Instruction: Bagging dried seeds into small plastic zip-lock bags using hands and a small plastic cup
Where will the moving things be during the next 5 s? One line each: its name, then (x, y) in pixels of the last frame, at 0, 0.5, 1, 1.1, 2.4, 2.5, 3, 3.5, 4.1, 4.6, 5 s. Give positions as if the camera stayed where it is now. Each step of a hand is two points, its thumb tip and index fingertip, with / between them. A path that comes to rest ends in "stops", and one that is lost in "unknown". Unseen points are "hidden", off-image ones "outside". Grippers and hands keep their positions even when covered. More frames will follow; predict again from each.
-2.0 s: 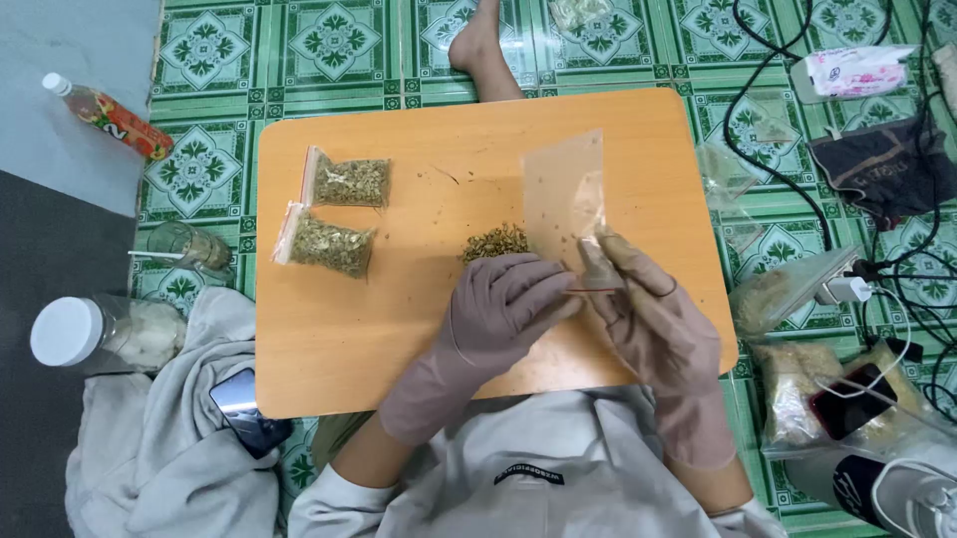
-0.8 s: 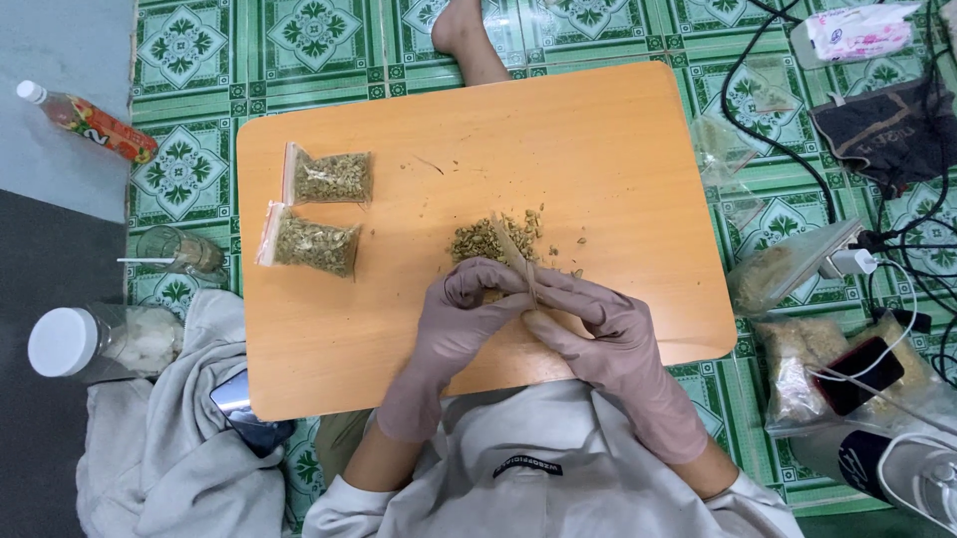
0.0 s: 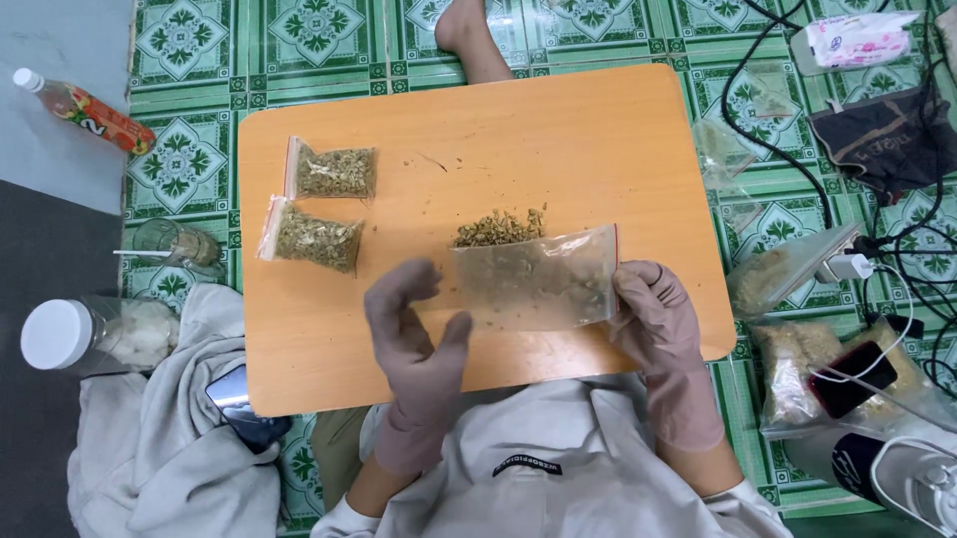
clear zip-lock bag: (535, 279) (545, 275) (510, 254) (511, 247) (549, 243) (550, 249) (542, 242) (537, 243) (517, 241) (514, 242) (518, 272)
left hand: (465, 304)/(416, 266) (497, 300)/(495, 282) (555, 304)/(543, 275) (562, 297)/(546, 268) (550, 293)/(548, 275) (549, 297)/(543, 281) (554, 295)/(549, 279) (546, 291)/(548, 286) (547, 295)/(533, 317) (540, 299)/(523, 316) (547, 302)/(524, 212)
right hand: (627, 277)/(621, 282) (633, 281)/(633, 283) (569, 297)/(583, 290) (561, 301)/(577, 299) (552, 286)/(562, 267) (559, 288)/(570, 274) (567, 285)/(575, 274) (567, 296)/(579, 276) (545, 284)/(559, 284) (548, 266)/(558, 265) (540, 277)/(551, 261)

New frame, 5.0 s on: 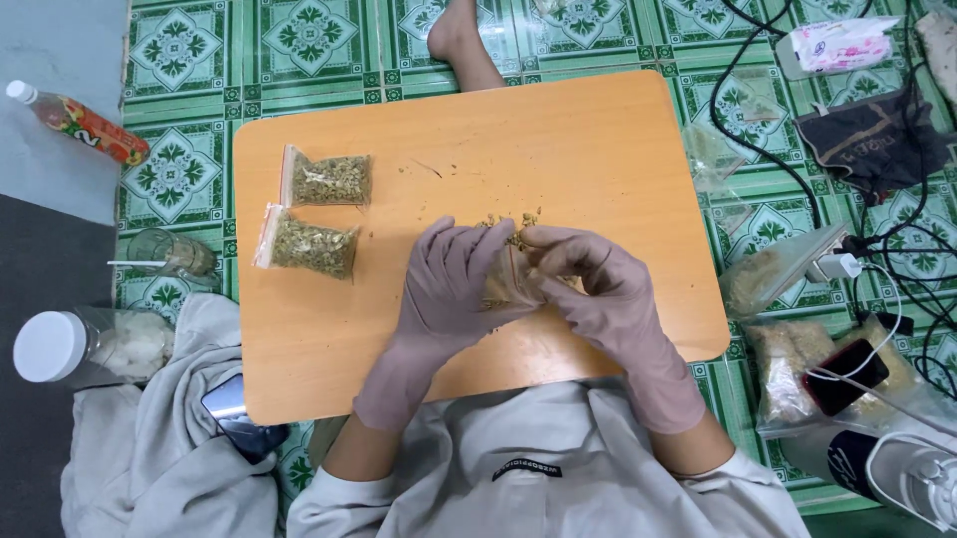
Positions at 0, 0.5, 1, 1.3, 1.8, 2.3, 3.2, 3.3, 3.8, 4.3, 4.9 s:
clear zip-lock bag: (508, 275) (522, 277) (506, 268) (491, 254) (371, 197) (350, 211) (342, 216) (341, 216) (344, 218) (352, 215) (334, 218)
loose pile of dried seeds: (516, 235) (516, 235) (516, 235) (516, 235) (474, 268) (502, 255) (469, 283) stops
left hand: (538, 304)/(512, 216) (530, 305)/(534, 232) (440, 276)/(445, 263) (492, 284)/(466, 208) (408, 214)/(354, 152) (391, 212)/(321, 161) (375, 209)/(313, 165) (375, 212)/(315, 167) (378, 208)/(318, 166) (382, 208)/(323, 165) (343, 207)/(336, 171)
right hand: (530, 279)/(540, 263) (523, 295)/(528, 285) (545, 289)/(550, 253) (522, 281)/(530, 242) (471, 325)/(482, 264) (441, 284)/(423, 251) (419, 171)/(419, 147) (418, 164)/(408, 133) (397, 214)/(409, 221) (409, 264)/(412, 244) (409, 261)/(392, 225)

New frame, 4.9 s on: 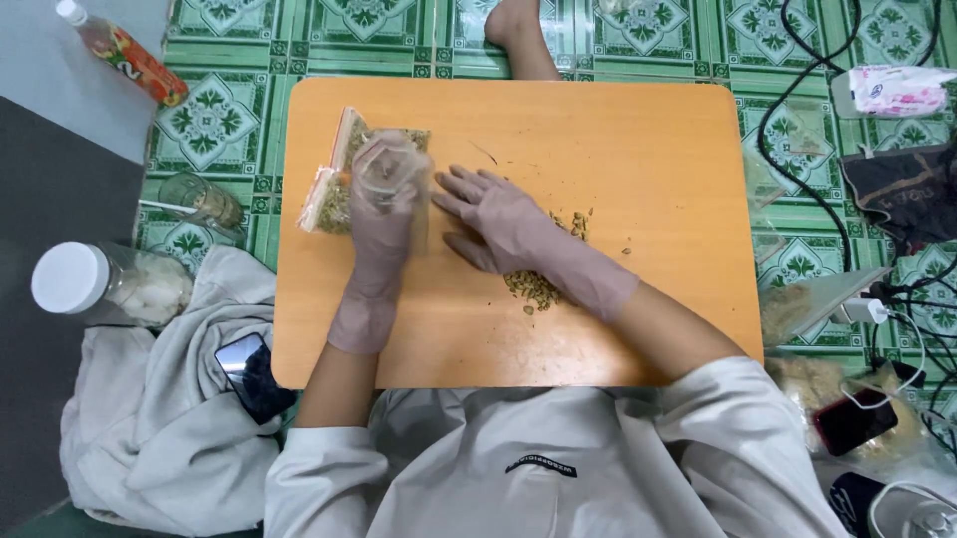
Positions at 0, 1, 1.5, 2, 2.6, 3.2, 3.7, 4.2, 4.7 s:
clear zip-lock bag: (395, 182) (418, 188) (456, 224) (452, 244) (456, 247) (457, 250) (464, 250) (478, 240) (499, 243)
loose pile of dried seeds: (534, 281) (534, 281) (534, 281) (534, 281) (548, 251) (515, 254) (535, 246) (559, 238) (554, 243)
left hand: (407, 173)/(403, 133) (415, 170)/(438, 154) (479, 258)/(472, 176) (460, 266)/(466, 205) (472, 271)/(471, 204) (473, 271)/(473, 206) (475, 272)/(478, 211) (487, 268)/(514, 209) (507, 271)/(534, 208)
right hand: (454, 238)/(440, 198) (456, 250)/(449, 242) (557, 219)/(549, 198) (596, 221)/(603, 183) (535, 297)/(550, 210) (483, 272)/(486, 230) (517, 255)/(519, 229) (596, 265)/(597, 195) (569, 259)/(562, 220)

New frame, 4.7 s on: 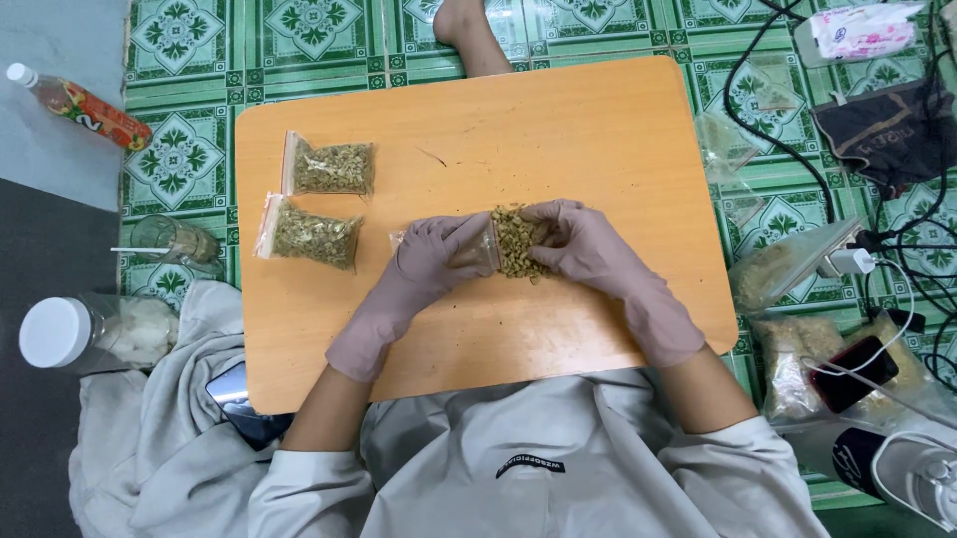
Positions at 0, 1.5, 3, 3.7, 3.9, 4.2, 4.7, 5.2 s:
clear zip-lock bag: (464, 251) (458, 261) (470, 257) (452, 248) (444, 240) (431, 232) (441, 234) (403, 225)
loose pile of dried seeds: (517, 244) (509, 259) (503, 255) (508, 256) (510, 271) (497, 262) (499, 268) (506, 261)
left hand: (478, 277)/(492, 212) (474, 286)/(477, 226) (492, 284)/(492, 220) (482, 266)/(467, 204) (463, 254)/(437, 195) (452, 243)/(415, 184) (462, 242)/(424, 184) (418, 222)/(375, 180)
right hand: (534, 258)/(523, 220) (507, 310)/(497, 214) (492, 268)/(494, 253) (523, 210)/(503, 191) (493, 222)/(473, 188) (483, 261)/(472, 238) (496, 255)/(470, 205) (458, 271)/(455, 221)

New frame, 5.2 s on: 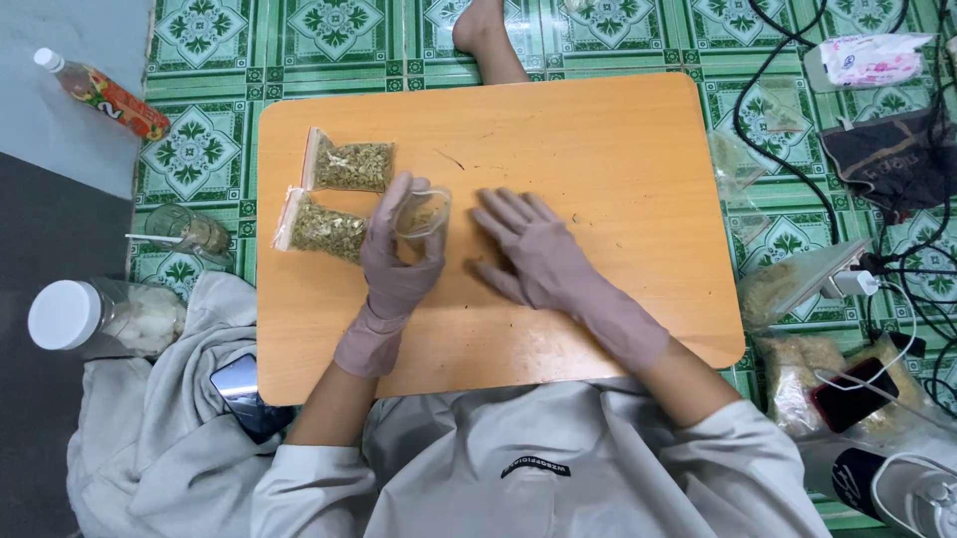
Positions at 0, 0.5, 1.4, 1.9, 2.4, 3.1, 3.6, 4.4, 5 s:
clear zip-lock bag: (423, 218) (425, 217) (482, 248) (472, 260) (490, 262) (491, 255) (465, 231) (416, 215) (393, 219)
loose pile of dried seeds: (523, 259) (528, 255) (536, 263) (549, 261) (535, 257) (526, 267) (531, 255) stops
left hand: (438, 216)/(399, 172) (450, 213)/(424, 190) (508, 281)/(485, 202) (487, 285)/(492, 225) (504, 295)/(520, 231) (516, 277)/(510, 214) (493, 244)/(461, 187) (438, 212)/(399, 175) (406, 209)/(357, 176)
right hand: (474, 267)/(472, 218) (510, 261)/(511, 218) (516, 279)/(515, 243) (561, 285)/(563, 226) (525, 278)/(523, 254) (546, 250)/(539, 235) (543, 257)/(546, 209) (475, 279)/(474, 258) (451, 282)/(458, 272)

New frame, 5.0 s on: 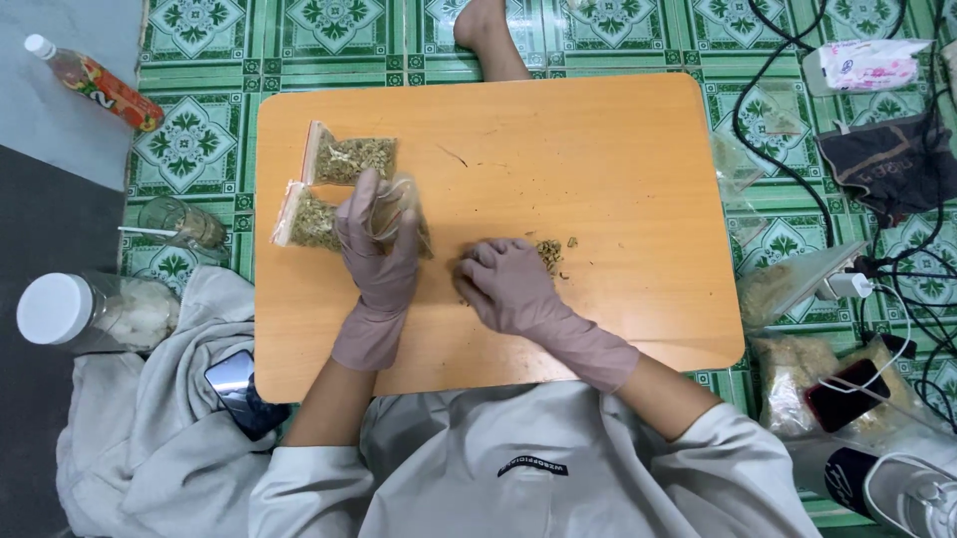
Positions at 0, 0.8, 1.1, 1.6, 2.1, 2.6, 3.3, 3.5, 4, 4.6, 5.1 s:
clear zip-lock bag: (398, 215) (386, 214) (454, 219) (469, 225) (471, 226) (485, 224) (498, 233) (507, 238) (557, 241) stops
loose pile of dried seeds: (549, 256) (549, 256) (539, 243) (552, 252) (559, 265) (534, 261) (540, 253) (546, 243) (597, 201) (577, 215) (563, 229)
left hand: (412, 205)/(363, 170) (401, 203)/(350, 172) (475, 213)/(446, 176) (494, 221)/(465, 178) (496, 224)/(468, 180) (522, 240)/(470, 176) (531, 249)/(498, 191) (536, 253)/(504, 193) (583, 259)/(556, 188) stops
right hand: (454, 281)/(461, 271) (478, 301)/(472, 287) (542, 250)/(541, 231) (535, 270)/(569, 205) (545, 266)/(535, 250) (518, 269)/(520, 244) (555, 267)/(554, 253) (553, 247)/(566, 245) (640, 134)/(621, 191) (618, 161)/(595, 212) (606, 163)/(591, 221)

